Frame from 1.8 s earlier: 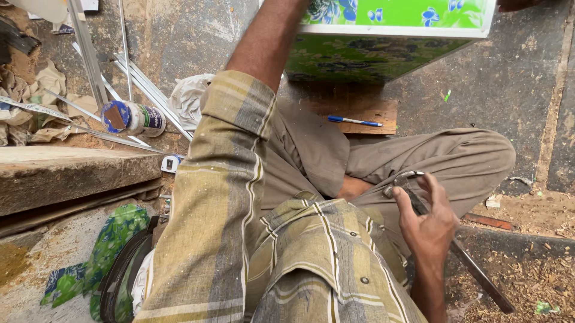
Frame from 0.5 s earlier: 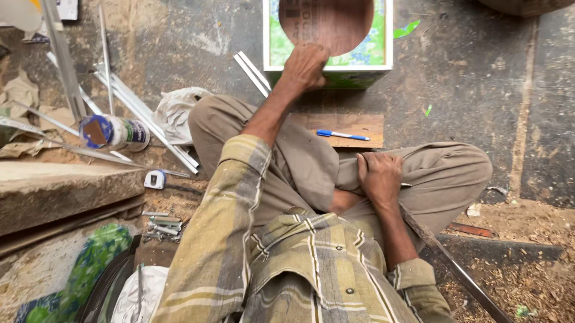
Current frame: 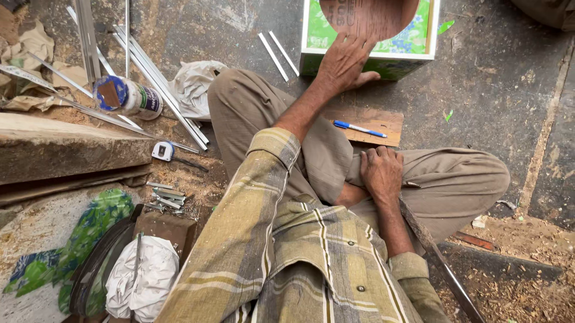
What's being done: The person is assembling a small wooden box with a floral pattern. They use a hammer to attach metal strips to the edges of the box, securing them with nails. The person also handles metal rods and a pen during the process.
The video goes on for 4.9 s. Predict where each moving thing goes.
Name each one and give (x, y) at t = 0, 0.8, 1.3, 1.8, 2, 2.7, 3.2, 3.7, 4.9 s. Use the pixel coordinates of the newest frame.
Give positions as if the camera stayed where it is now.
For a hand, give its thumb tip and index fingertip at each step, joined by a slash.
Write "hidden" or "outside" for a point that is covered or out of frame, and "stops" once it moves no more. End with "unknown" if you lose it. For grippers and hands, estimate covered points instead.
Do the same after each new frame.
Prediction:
green floral wooden box: (370, 34) (374, 54) stops
claw hammer: (424, 240) (424, 240) (424, 240) (424, 240) (424, 240) (424, 240) (424, 240) (424, 240) (450, 268)
pair of short metal strips: (279, 56) (276, 55) (274, 35) (160, 158) (164, 188) stops
left hand: (371, 67)/(366, 31) (278, 34)/(275, 32) (270, 40)/(265, 37) (167, 155)/(164, 151) (155, 187)/(143, 179) (176, 115)/(176, 111) (231, 89)/(224, 92) (214, 85)/(218, 85) (449, 233)/(454, 229)
right hand: (364, 153)/(373, 153) (362, 156)/(369, 156) (360, 152)/(367, 153) (364, 148)/(365, 143) (362, 149)/(362, 145) (362, 145)/(364, 142) (362, 153)/(367, 152) (364, 159)/(369, 159) (420, 218)/(431, 218)

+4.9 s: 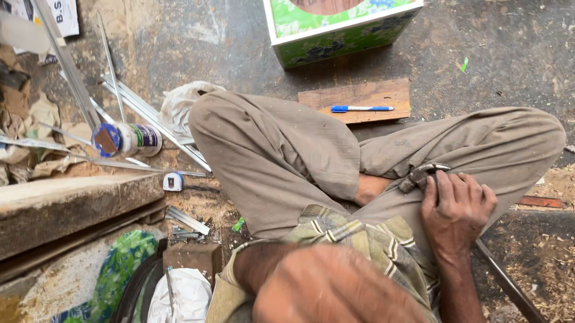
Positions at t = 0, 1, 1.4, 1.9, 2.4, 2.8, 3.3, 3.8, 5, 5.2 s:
claw hammer: (467, 235) (458, 228) (451, 217) (417, 93) (377, 28) (401, 94) (396, 75) (379, 12) (421, 172) (417, 171)
left hand: (455, 199)/(460, 194) (319, 33)/(324, 28) (337, 24)/(340, 19) (339, 18)/outside (338, 17)/outside (341, 25)/outside (339, 20)/(332, 3) (337, 19)/outside (267, 39)/(259, 12) (299, 99)/(297, 86)
right hand: (433, 182)/(445, 179) (431, 214)/(470, 225) (426, 205)/(463, 217) (418, 114)/(431, 112) (378, 42)/(394, 20) (407, 97)/(407, 95) (406, 88)/(410, 87) (378, 43)/(393, 24) (417, 159)/(413, 160) (416, 159)/(413, 162)

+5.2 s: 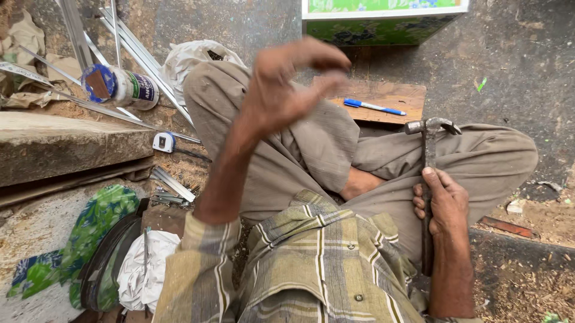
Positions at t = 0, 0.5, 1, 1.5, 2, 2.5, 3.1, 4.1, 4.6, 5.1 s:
claw hammer: (429, 184) (439, 176) (421, 163) (379, 71) (359, 21) (343, 3) (341, 3) outside (376, 10) (476, 196)
left hand: (330, 87)/(332, 71) (343, 286)/(377, 279) outside/(291, 19) outside/(300, 5) outside outside outside outside outside (223, 36)/(226, 29)
right hand: (425, 168)/(421, 169) (436, 164)/(432, 168) (412, 157)/(422, 149) (374, 74)/(382, 63) (341, 22)/(352, 3) (343, 14)/outside (334, 16)/outside outside (361, 22)/(374, 13) (469, 178)/(468, 180)

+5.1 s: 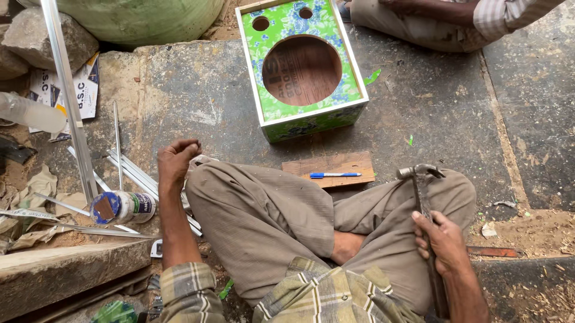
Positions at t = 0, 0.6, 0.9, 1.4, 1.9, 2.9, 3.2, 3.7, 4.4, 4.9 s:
claw hammer: (427, 229) (421, 229) (426, 222) (408, 228) (406, 207) (402, 215) (399, 213) (400, 183) (406, 122) (393, 133)
left hand: (199, 158)/(201, 153) (187, 170)/(195, 165) (193, 179)/(195, 181) (224, 130)/(226, 124) (356, 95)/(358, 77) (358, 102)/(359, 89) (358, 101)/(359, 88) (357, 102)/(358, 90) (349, 107)/(353, 101) (359, 98)/(357, 85)
right hand: (413, 215)/(416, 217) (407, 219)/(410, 216) (412, 219)/(416, 219) (395, 222)/(398, 218) (393, 209)/(395, 205) (391, 208)/(392, 208) (390, 207)/(390, 208) (394, 178)/(394, 177) (392, 120)/(399, 115) (391, 126)/(399, 119)

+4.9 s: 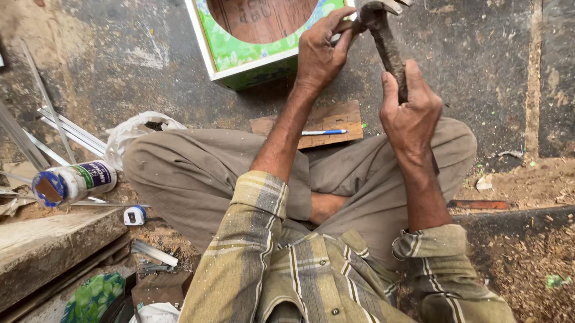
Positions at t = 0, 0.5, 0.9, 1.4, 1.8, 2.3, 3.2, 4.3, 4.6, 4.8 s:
green floral wooden box: (268, 34) (268, 34) (268, 34) (268, 34) (268, 34) (266, 14) (255, 31) (256, 28) (257, 27) (261, 34)
claw hammer: (400, 79) (394, 63) (397, 73) (391, 37) (407, 66) (461, 96) (453, 134) (473, 106) (474, 113) (458, 111)
left hand: (353, 23)/(350, 3) (353, 25)/outside (353, 19)/outside (347, 11)/outside (351, 19)/outside (348, 36)/(341, 7) (268, 15)/(263, 17) unknown
right hand: (397, 69)/(410, 57) (393, 59)/(401, 52) (387, 55)/(402, 41) (386, 41)/(400, 30) (394, 43)/(409, 27) (436, 95)/(452, 91) (398, 94)/(406, 90) (430, 55)/(433, 62) (425, 61)/(428, 62) (419, 64)/(421, 65)

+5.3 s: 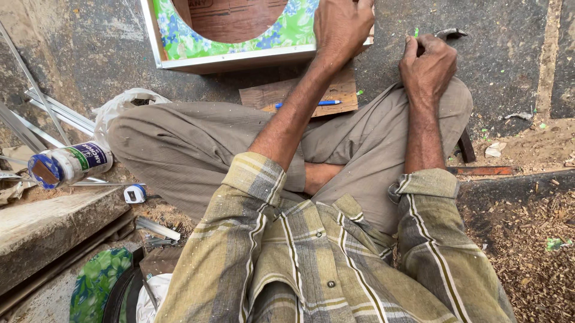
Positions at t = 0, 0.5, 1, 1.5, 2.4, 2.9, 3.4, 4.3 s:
green floral wooden box: (252, 27) (258, 24) (258, 24) (252, 11) (263, 3) outside (111, 173) (111, 173)
claw hammer: (449, 92) (449, 93) (456, 84) (477, 97) (456, 117) (438, 115) (412, 111) (364, 104)
left hand: outside/(357, 6) (378, 12)/outside (383, 9)/(352, 1) outside unknown
right hand: (416, 40)/(418, 41) (412, 40)/(417, 39) (411, 43)/(417, 43) (410, 48)/(417, 48) (403, 57)/(411, 53) (390, 58)/(400, 52) (377, 58)/(382, 50) (297, 142)/(304, 140)

